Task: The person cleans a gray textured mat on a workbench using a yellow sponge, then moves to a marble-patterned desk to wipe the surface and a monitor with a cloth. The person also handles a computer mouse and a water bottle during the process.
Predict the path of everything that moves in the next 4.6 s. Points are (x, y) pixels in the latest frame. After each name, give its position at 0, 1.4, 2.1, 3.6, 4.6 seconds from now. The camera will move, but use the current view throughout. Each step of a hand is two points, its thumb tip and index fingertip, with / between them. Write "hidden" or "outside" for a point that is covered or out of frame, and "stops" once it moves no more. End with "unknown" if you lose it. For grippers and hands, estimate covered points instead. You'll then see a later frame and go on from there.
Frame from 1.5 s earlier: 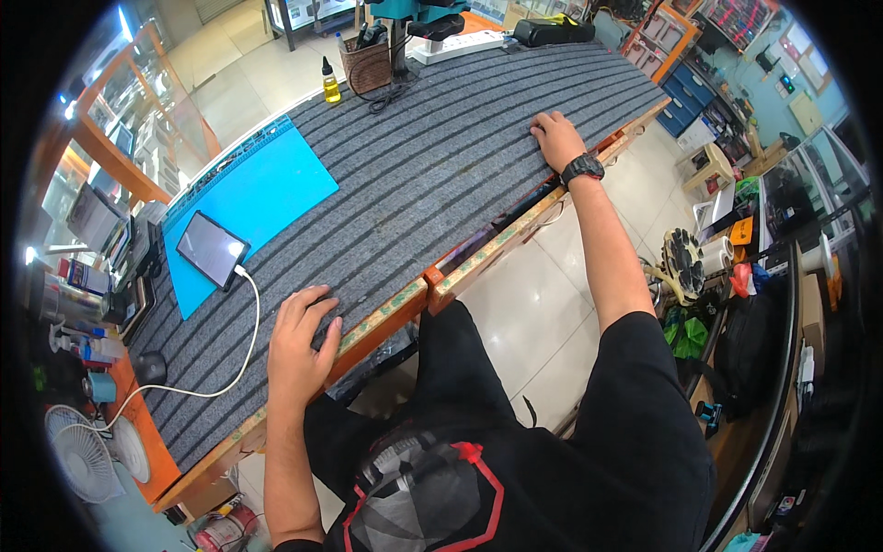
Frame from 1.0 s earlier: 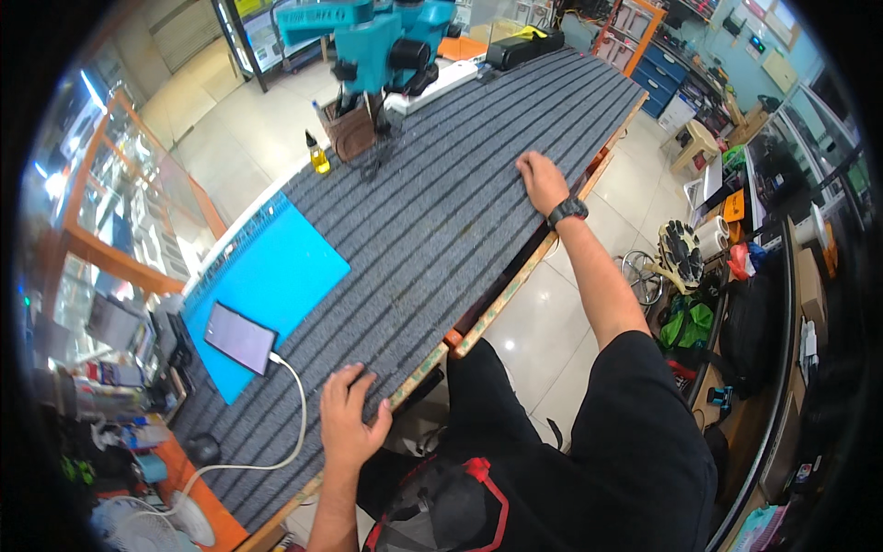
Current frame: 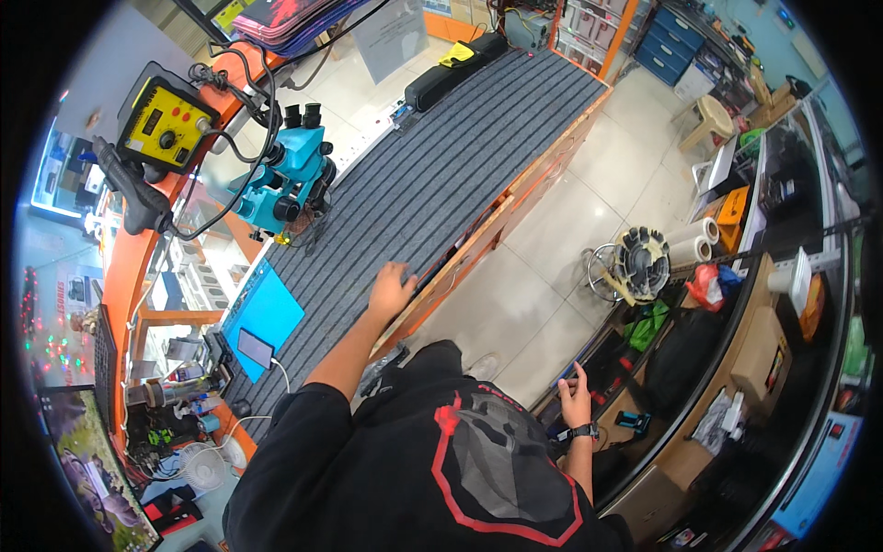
orange drawer with bit set and bags: (577, 135) (567, 181) (588, 199) (565, 179) (592, 135)
orange drawer with worn front: (455, 269) (455, 269) (455, 269) (455, 269) (432, 298)
left hand: (412, 279)/(406, 263) (483, 256)/(469, 246) (476, 264)/(462, 252) (501, 259)/(501, 254) (465, 313)/(454, 307)
right hand: (562, 381)/(577, 364) (575, 180)/(567, 172) (623, 201)/(626, 207) (614, 96)/(603, 118) (542, 227)/(540, 230)

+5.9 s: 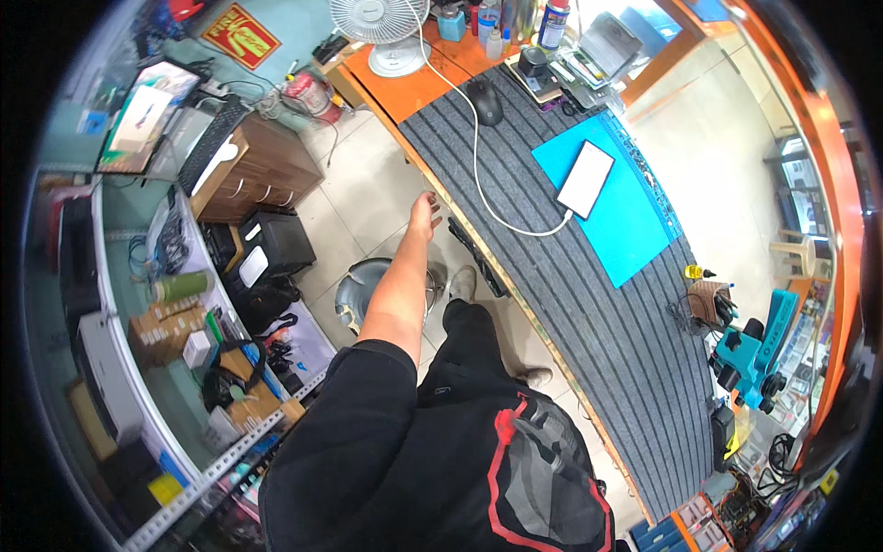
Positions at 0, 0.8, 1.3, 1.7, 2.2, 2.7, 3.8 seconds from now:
yellow-handled paintbrush: hidden hidden hidden (458, 293) (435, 305) (409, 318) (670, 403)
blue-lidded plastic box: hidden (489, 295) (476, 296) (470, 293) (477, 298) (477, 295) (517, 330)
orange drawer with screwdrivers and blue box: (435, 186) (400, 227) (391, 240) (400, 229) stops
left hand: (429, 193)/(435, 195) (371, 212)/(389, 214) (337, 234)/(346, 238) (377, 277)/(384, 273) (486, 283)/(469, 262) (394, 287)/(398, 262) (562, 389)/(562, 381)
right hand: (570, 459)/(569, 454) (522, 360)/(521, 351) (462, 330)/(460, 290) (502, 308)/(506, 282) (506, 310)/(512, 284) (477, 328)/(483, 293) (667, 398)/(669, 396)

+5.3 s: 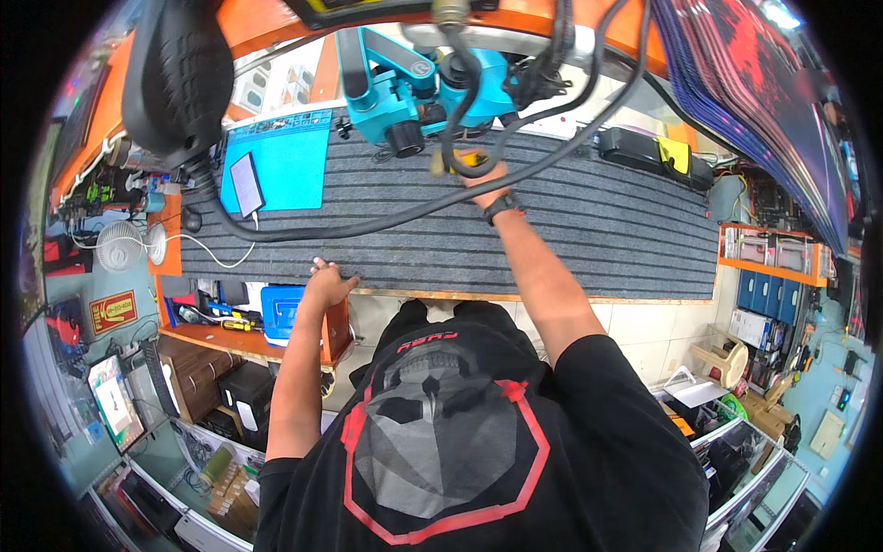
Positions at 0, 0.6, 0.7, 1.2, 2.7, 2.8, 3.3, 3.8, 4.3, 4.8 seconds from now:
yellow-handled paintbrush: (458, 161) (523, 144) (535, 155) (541, 149) (528, 220) (544, 211) (540, 195) (512, 190) (523, 171) (463, 190)
left hand: (358, 280)/(331, 267) (356, 275)/(330, 278) (359, 272)/(332, 276) (360, 272)/(332, 280) (350, 265)/(322, 272) (352, 264)/(324, 270) (346, 265)/(322, 273) (343, 270)/(326, 275) (352, 271)/(332, 276) (355, 270)/(333, 280)
right hand: (466, 160)/(470, 154) (518, 142)/(521, 141) (534, 153)/(539, 153) (531, 145)/(536, 143) (520, 234)/(518, 218) (539, 219)/(541, 209) (536, 216)/(533, 197) (517, 210)/(506, 191) (535, 187)/(522, 172) (464, 207)/(459, 204)

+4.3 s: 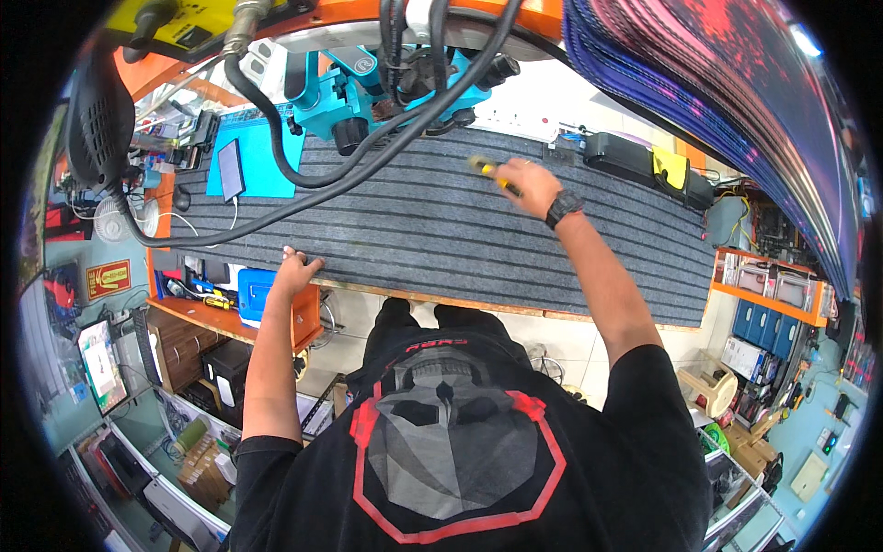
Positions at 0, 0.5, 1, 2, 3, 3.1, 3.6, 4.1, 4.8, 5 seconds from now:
yellow-handled paintbrush: (493, 172) (427, 188) (362, 234) (560, 289) (521, 304) (555, 289) (553, 261) (678, 220) (605, 277) (701, 266)
left hand: (321, 261)/(304, 264) (324, 259)/(305, 267) (320, 269)/(307, 251) (323, 330)/(331, 314) (420, 350)/(415, 342) (418, 339)/(415, 332) (420, 352)/(415, 344) (418, 358)/(411, 352) (433, 329)/(429, 322) (427, 323)/(422, 317)
right hand: (507, 191)/(493, 174) (429, 206)/(425, 203) (374, 256)/(367, 244) (564, 289)/(568, 287) (538, 320)/(534, 302) (555, 309)/(555, 294) (558, 288)/(553, 274) (672, 219)/(675, 219) (604, 298)/(606, 285) (694, 268)/(698, 263)

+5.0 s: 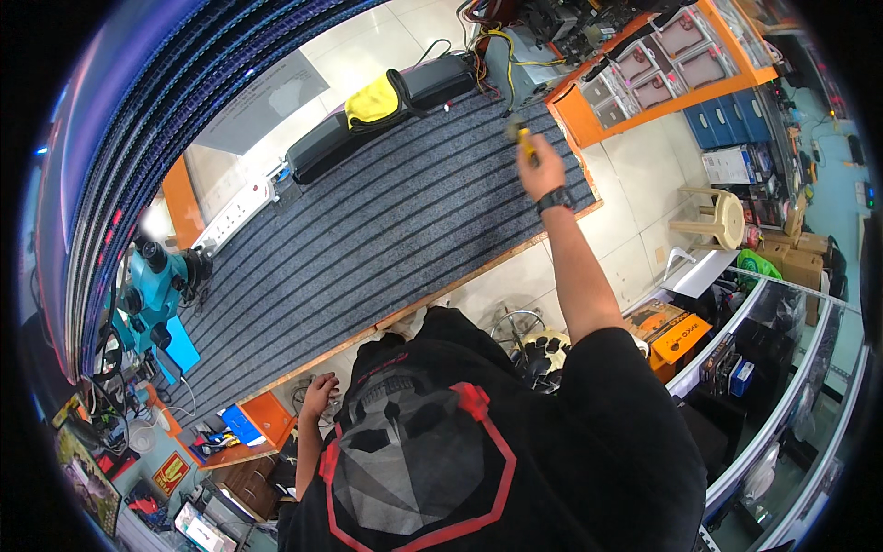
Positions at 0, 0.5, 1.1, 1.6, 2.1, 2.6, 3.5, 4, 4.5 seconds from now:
yellow-handled paintbrush: (526, 142) (400, 171) (508, 186) (580, 179) (561, 215) (401, 303) (480, 122) (324, 212) (266, 356)
small red and white tube: (447, 106) (379, 157) (372, 218) (372, 218) (372, 218) (372, 218) hidden hidden hidden
left hand: (333, 380)/(335, 375) (343, 394)/(343, 387) (343, 391)/(345, 385) (333, 391)/(337, 387) (331, 393)/(335, 389) (337, 394)/(342, 391) (365, 412)/(369, 409) (350, 422)/(353, 417) (335, 420)/(338, 413)
right hand: (517, 151)/(520, 140) (415, 188)/(402, 180) (513, 214)/(504, 193) (575, 185)/(578, 173) (570, 217)/(569, 213) (412, 320)/(401, 308) (473, 135)/(469, 119) (325, 212)/(327, 207) (271, 359)/(266, 353)

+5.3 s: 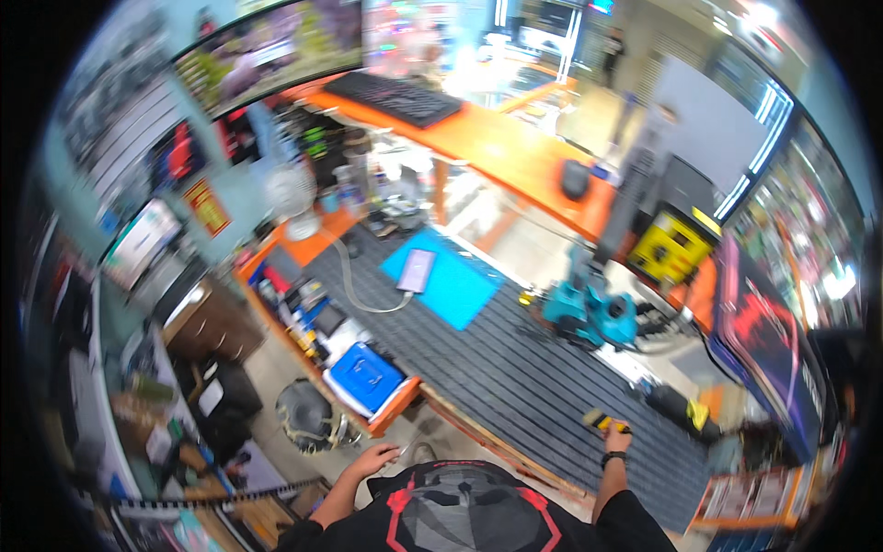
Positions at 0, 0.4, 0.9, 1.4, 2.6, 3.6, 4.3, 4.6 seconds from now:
yellow-handled paintbrush: (604, 422) (600, 454) (472, 436) (503, 370) (657, 335) (719, 179) (704, 124) (724, 158)
left hand: (398, 452)/(399, 450) (448, 438)/(446, 432) (464, 451)/(459, 436) (403, 411)/(408, 375) (431, 414)/(434, 401) (425, 416)/(426, 406) stops
right hand: (613, 422)/(613, 421) (587, 452)/(596, 446) (502, 428)/(497, 424) (497, 388)/(499, 390) (674, 346)/(671, 330) (730, 155)/(723, 150) (697, 119)/(695, 118) (727, 139)/(730, 153)

